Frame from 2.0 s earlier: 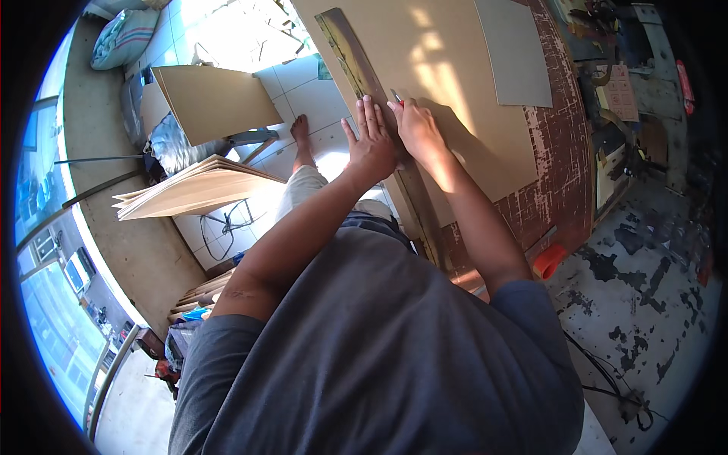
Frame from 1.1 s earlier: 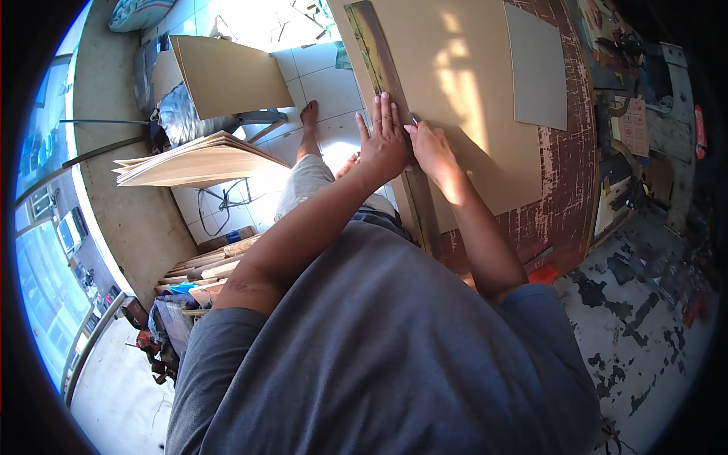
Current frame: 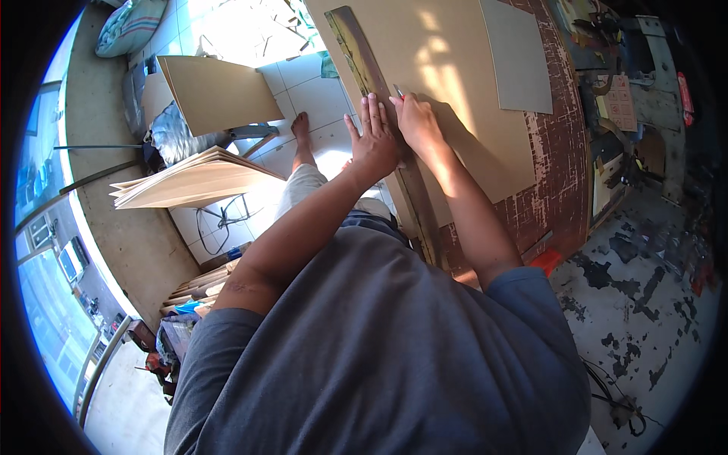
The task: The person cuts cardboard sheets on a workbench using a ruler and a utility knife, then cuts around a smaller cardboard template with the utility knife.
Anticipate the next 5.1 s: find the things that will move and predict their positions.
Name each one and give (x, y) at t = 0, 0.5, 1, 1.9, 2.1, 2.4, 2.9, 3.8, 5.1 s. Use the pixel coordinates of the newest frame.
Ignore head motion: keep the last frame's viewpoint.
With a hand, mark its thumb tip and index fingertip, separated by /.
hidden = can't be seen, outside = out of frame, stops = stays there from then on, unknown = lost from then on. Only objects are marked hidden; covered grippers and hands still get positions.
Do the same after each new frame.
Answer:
long metal ruler with yellow stripe: (398, 139) (396, 140) (395, 141) (395, 147) (392, 141) (386, 123) (362, 83) (346, 60) (350, 44)
red utility knife: (400, 96) (390, 88) (421, 173) (455, 235) (454, 227) (449, 219) (423, 174) (393, 175) (409, 183)
right hand: (396, 95)/(406, 105) (382, 91)/(389, 98) (416, 176)/(427, 182) (446, 239)/(454, 242) (442, 228)/(450, 232) (439, 217)/(445, 219) (408, 178)/(426, 170) (385, 170)/(405, 154) (399, 177)/(415, 164)

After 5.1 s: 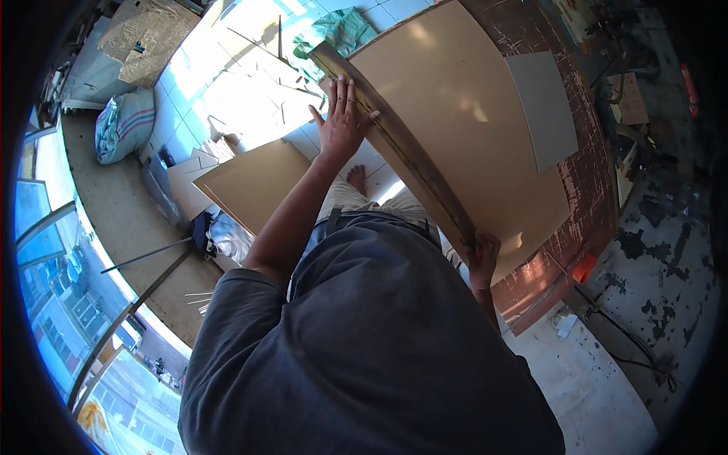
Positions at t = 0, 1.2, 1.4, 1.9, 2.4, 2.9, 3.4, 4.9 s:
red utility knife: (477, 250) (474, 253) (471, 253) (458, 247) (459, 247) (460, 243) (473, 252) (457, 249)

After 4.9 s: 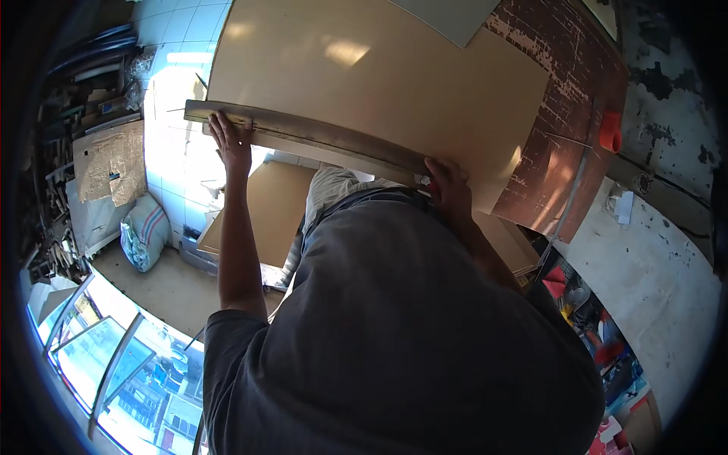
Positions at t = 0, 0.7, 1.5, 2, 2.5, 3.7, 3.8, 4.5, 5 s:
red utility knife: (430, 184) (429, 183) (428, 180) (431, 183) (429, 182) (431, 183) (433, 182) (449, 182) (455, 180)
right hand: (430, 186)/(430, 161) (428, 185)/(425, 159) (430, 184)/(428, 159) (430, 183)/(428, 159) (431, 183)/(427, 159) (431, 179)/(428, 159) (431, 179)/(428, 159) (446, 178)/(436, 159) (450, 176)/(448, 161)

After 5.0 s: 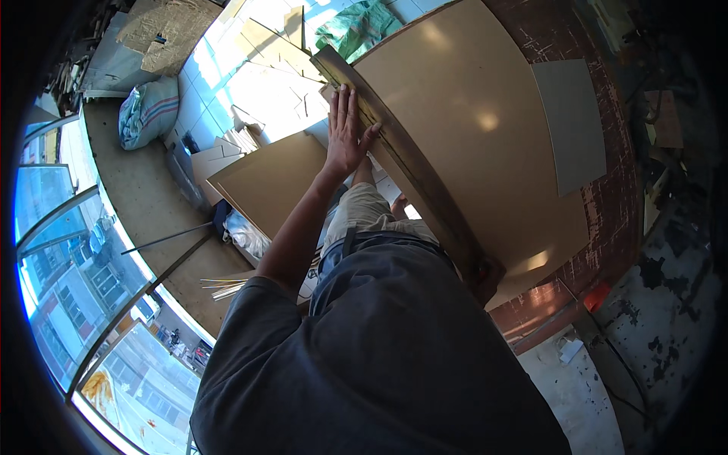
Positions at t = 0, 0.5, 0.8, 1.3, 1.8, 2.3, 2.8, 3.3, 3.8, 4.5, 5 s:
long metal ruler with yellow stripe: (404, 154) (400, 158) (407, 152) (401, 166) (421, 173) (400, 158) (406, 160) (401, 155) (399, 154) (409, 162) (412, 167)
red utility knife: (482, 274) (482, 279) (484, 279) (481, 270) (478, 260) (475, 251) (479, 249) (477, 247) (476, 254) (480, 257) (483, 259)
left hand: (379, 126)/(353, 90) (379, 133)/(354, 97) (382, 130)/(361, 92) (372, 129)/(351, 93) (413, 120)/(400, 98) outside outside outside outside (394, 137)/(365, 100) (413, 166)/(374, 110)
right hand: (480, 268)/(486, 258) (481, 276)/(488, 264) (483, 277)/(490, 266) (470, 261)/(478, 256) (476, 250)/(479, 245) (475, 248)/(477, 243) (477, 247)/(478, 242) (475, 245)/(477, 239) (474, 247)/(476, 240) (479, 252)/(483, 246) (481, 257)/(487, 249)

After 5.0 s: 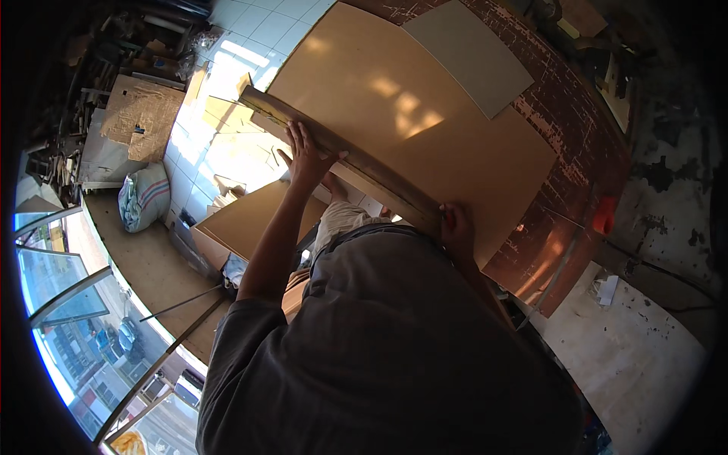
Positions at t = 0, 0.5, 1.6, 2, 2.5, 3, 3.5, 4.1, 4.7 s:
red utility knife: (449, 218) (435, 162) (291, 98) (337, 125) (437, 197) (462, 199) (287, 86) (305, 107) (466, 218)
right hand: (446, 217)/(448, 207) (431, 167)/(433, 155) (299, 103)/(307, 102) (346, 131)/(352, 128) (444, 205)/(450, 202) (471, 209)/(477, 202) (297, 93)/(304, 89) (313, 112)/(321, 109) (474, 225)/(480, 222)

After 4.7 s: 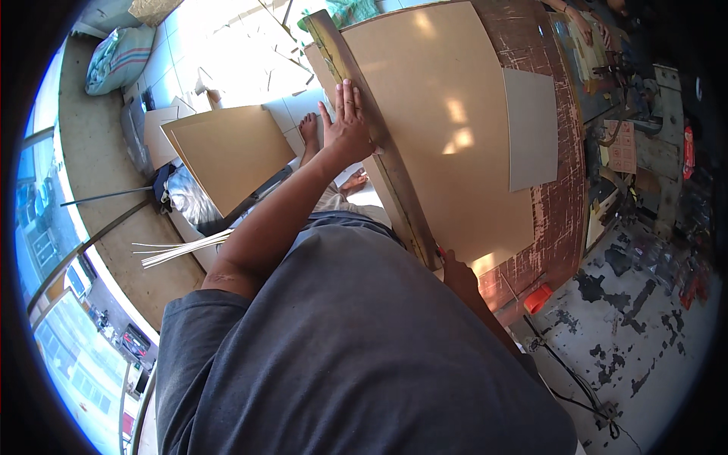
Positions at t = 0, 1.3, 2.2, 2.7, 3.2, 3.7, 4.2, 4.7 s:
red utility knife: (441, 251) (356, 47) (441, 250) (389, 76) (353, 46) (379, 97) (433, 228) (439, 163)
right hand: (446, 262)/(450, 261) (363, 63)/(371, 59) (445, 259)/(449, 255) (393, 91)/(401, 91) (357, 57)/(367, 57) (389, 113)/(392, 110) (435, 243)/(443, 238) (441, 179)/(447, 177)

